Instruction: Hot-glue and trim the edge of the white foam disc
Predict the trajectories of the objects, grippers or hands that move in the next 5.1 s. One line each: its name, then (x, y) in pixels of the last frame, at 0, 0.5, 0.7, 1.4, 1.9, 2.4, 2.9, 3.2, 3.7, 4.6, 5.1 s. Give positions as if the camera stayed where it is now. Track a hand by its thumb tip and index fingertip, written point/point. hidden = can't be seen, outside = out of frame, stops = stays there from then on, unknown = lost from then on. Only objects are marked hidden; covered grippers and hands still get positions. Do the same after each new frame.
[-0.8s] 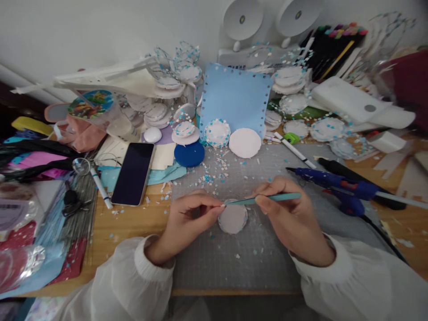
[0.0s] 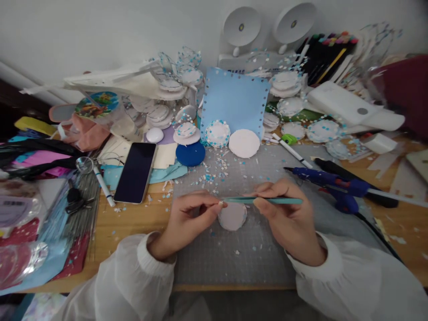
teal tweezers: (263, 201) (265, 200) (266, 201) (271, 205) (213, 231) (194, 222) (202, 232) (204, 232) stops
blue hot glue gun: (335, 183) (335, 183) (335, 183) (335, 183) (335, 183) (334, 183) (351, 169) (304, 185) (286, 187) (284, 188) (294, 173)
left hand: (222, 206)/(226, 211) (223, 205)/(227, 209) (223, 207)/(227, 210) (218, 207)/(229, 218) (210, 202)/(215, 225) (206, 193)/(201, 215) (219, 209)/(208, 234) (221, 213)/(205, 237) (223, 214)/(205, 239) (223, 215)/(206, 239) (222, 213)/(210, 239)
right hand: (255, 202)/(265, 198) (255, 201)/(265, 198) (255, 201)/(264, 199) (255, 205)/(265, 206) (283, 250)/(269, 252) (330, 202)/(337, 200) (300, 181)/(326, 179) (272, 189)/(283, 184) (264, 195)/(273, 186) (266, 192)/(272, 189) (276, 178)/(291, 170)

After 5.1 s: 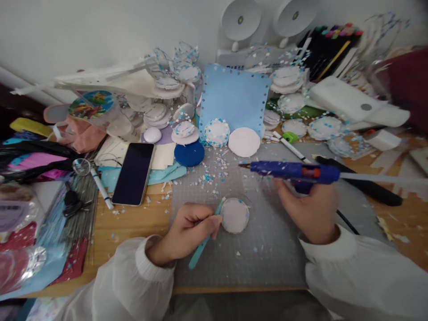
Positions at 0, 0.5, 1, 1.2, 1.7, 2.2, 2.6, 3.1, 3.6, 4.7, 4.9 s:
teal tweezers: (207, 235) (206, 235) (211, 237) (213, 241) (253, 216) (289, 175) (273, 193) (262, 199) stops
blue hot glue gun: (296, 173) (329, 183) stops
white foam disc with wire loops: (235, 216) (235, 216) (235, 216) (235, 216) (235, 216) (232, 212) (229, 210) stops
left hand: (222, 216)/(210, 242) (216, 210)/(214, 235) (215, 207)/(222, 229) (213, 206)/(210, 231) (212, 204)/(217, 218) (232, 232)/(230, 187) (233, 232)/(220, 182) (236, 245)/(218, 185) (236, 243)/(218, 186) stops
right hand: (277, 179)/(293, 170) (319, 190)/(330, 187) (296, 246)/(288, 230) (225, 235)/(213, 230) (242, 208)/(235, 207) (289, 172)/(289, 173) (275, 188)/(275, 192) (260, 199)/(260, 199) (258, 198)/(260, 198) (262, 199)/(261, 195) (259, 201)/(259, 198)

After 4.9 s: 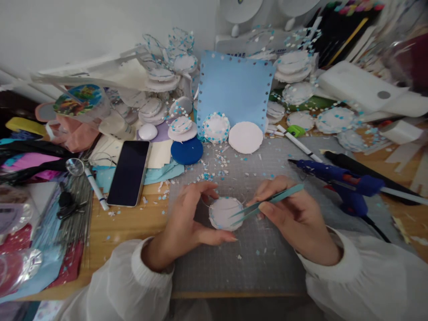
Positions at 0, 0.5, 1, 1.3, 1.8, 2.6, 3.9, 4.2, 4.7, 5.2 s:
teal tweezers: (268, 202) (270, 201) (270, 202) (269, 202) (269, 199) (273, 201) (277, 203) (280, 202) (296, 171) (278, 171)
left hand: (235, 246)/(216, 187) (235, 245)/(216, 187) (234, 245)/(216, 187) (234, 243)/(215, 187) (230, 232)/(216, 188) (234, 234)/(216, 187) (237, 243)/(216, 188) (236, 240)/(216, 188) (233, 231)/(213, 179) (232, 238)/(211, 186)
right hand: (261, 203)/(261, 200) (263, 203)/(263, 201) (262, 204)/(263, 202) (262, 204)/(262, 202) (263, 201)/(263, 198) (263, 202)/(264, 200) (265, 206)/(267, 204) (267, 206)/(269, 203) (300, 163)/(301, 169) (264, 168)/(273, 168)

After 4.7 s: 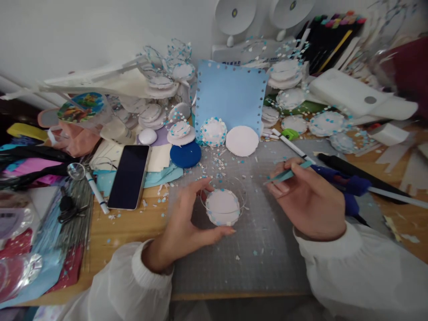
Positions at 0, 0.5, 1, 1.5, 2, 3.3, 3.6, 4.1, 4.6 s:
teal tweezers: (289, 173) (273, 173) (256, 182) (260, 180) (252, 186) (266, 205) (268, 206) (268, 206) (266, 203)
white foam disc with wire loops: (223, 207) (223, 207) (239, 240) (237, 233) (237, 234) (219, 200) stops
left hand: (231, 232)/(211, 181) (230, 239)/(209, 188) (240, 281)/(235, 218) (241, 273)/(235, 214) (240, 270)/(236, 212) (222, 217)/(220, 207) (217, 210)/(223, 208) (218, 212)/(225, 214) (221, 214)/(226, 216)
right hand: (292, 165)/(293, 171) (260, 170)/(268, 171) (241, 183)/(243, 182) (245, 181)/(249, 181) (241, 187)/(242, 186) (255, 207)/(267, 207) (255, 209)/(269, 207) (258, 208)/(271, 208) (259, 204)/(269, 202)

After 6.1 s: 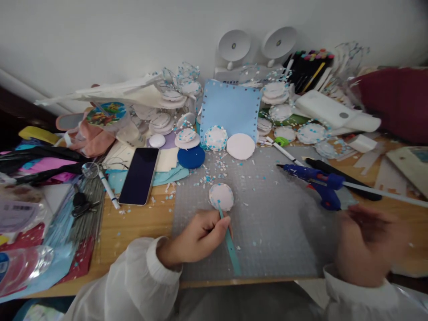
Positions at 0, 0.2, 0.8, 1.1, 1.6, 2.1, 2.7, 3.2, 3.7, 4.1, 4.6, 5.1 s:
blue hot glue gun: (318, 179) (319, 177) (326, 169) (292, 183) (283, 189) (284, 188) (281, 187) (278, 188) stops
left hand: (230, 218)/(224, 241) (233, 220)/(227, 241) (231, 212)/(227, 239) (233, 218)/(222, 242) (237, 222)/(233, 247) (237, 222)/(230, 248) (234, 220)/(227, 245) stops
right hand: (336, 212)/(352, 209) (323, 199)/(334, 191) (296, 177)/(316, 185) (270, 193)/(280, 201) (266, 199)/(272, 198) (267, 197)/(273, 197) (267, 197)/(273, 197) (264, 199)/(271, 201) stops

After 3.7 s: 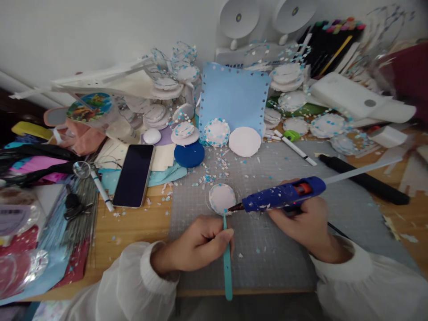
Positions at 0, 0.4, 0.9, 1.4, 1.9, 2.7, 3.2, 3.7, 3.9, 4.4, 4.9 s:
teal tweezers: (227, 257) (227, 257) (226, 257) (227, 257) (227, 257) (229, 255) (228, 253) (236, 261) (236, 250) (314, 205) (323, 229)
blue hot glue gun: (285, 195) (284, 196) (283, 196) (283, 195) (291, 194) (340, 181) (344, 182) stops
left hand: (235, 233)/(225, 257) (235, 232)/(227, 258) (235, 233)/(225, 258) (235, 232)/(226, 258) (234, 233)/(224, 259) (237, 232)/(225, 256) (234, 229)/(221, 256) (228, 219)/(207, 254) (226, 217)/(206, 253) (229, 225)/(222, 186) (227, 217)/(208, 176)
right hand: (267, 203)/(276, 203) (268, 202)/(275, 203) (268, 203)/(276, 202) (268, 203)/(276, 202) (272, 198)/(281, 197) (325, 188)/(333, 188) (335, 243)/(338, 230) (230, 245)/(221, 246) (231, 243)/(226, 249) (289, 188)/(308, 193) (295, 212)/(319, 220)

